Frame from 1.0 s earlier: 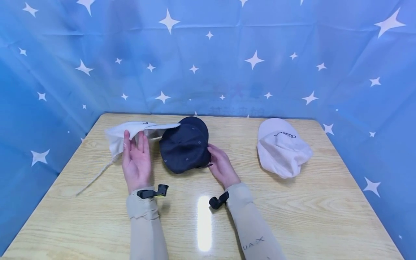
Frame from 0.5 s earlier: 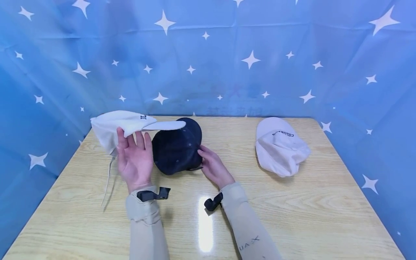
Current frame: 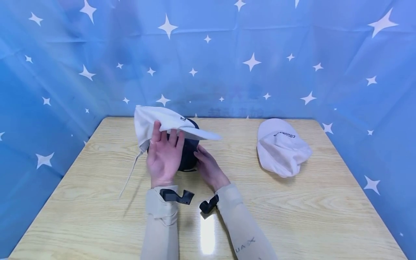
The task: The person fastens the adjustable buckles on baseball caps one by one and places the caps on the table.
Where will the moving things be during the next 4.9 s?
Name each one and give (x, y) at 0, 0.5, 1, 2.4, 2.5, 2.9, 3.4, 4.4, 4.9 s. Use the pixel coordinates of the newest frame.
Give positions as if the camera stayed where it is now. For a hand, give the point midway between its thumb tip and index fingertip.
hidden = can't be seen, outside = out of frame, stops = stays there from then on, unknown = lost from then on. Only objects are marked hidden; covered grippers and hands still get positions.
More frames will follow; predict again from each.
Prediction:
white baseball cap: (161, 121) (167, 121) (183, 121) (228, 134) (226, 137) (219, 148) (223, 153) (224, 149) (225, 142)
dark navy baseball cap: (181, 149) (170, 146) stops
left hand: (160, 133) (166, 134) (186, 136) (174, 131) (180, 130) (192, 135) (200, 142) (205, 140) (202, 134)
right hand: (200, 148) (206, 157) (226, 146) (269, 136) (267, 136) (255, 136) (258, 137) (258, 139) (260, 137)

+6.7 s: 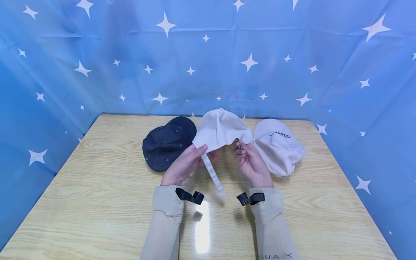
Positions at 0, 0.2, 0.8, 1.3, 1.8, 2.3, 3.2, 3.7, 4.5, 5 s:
white baseball cap: (220, 130) (220, 130) (218, 129) (218, 123) (215, 124) stops
left hand: (214, 145) (216, 155) (221, 158) (214, 143) (207, 136) (218, 142) (225, 146) (223, 145) (219, 142) (221, 141)
right hand: (245, 143) (247, 142) (253, 137) (248, 139) (241, 143) (235, 143) (237, 142) (239, 142) (243, 143) (239, 142)

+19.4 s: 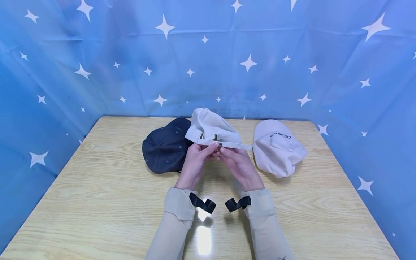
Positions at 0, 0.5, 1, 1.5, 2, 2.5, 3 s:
white baseball cap: (212, 129) (212, 128) (213, 128) (214, 128) (222, 132) (222, 144) (223, 149)
left hand: (222, 144) (223, 145) (223, 144) (208, 134) (206, 136) (205, 142) (207, 145)
right hand: (226, 147) (228, 143) (229, 143) (239, 136) (256, 138) (253, 142) (253, 146)

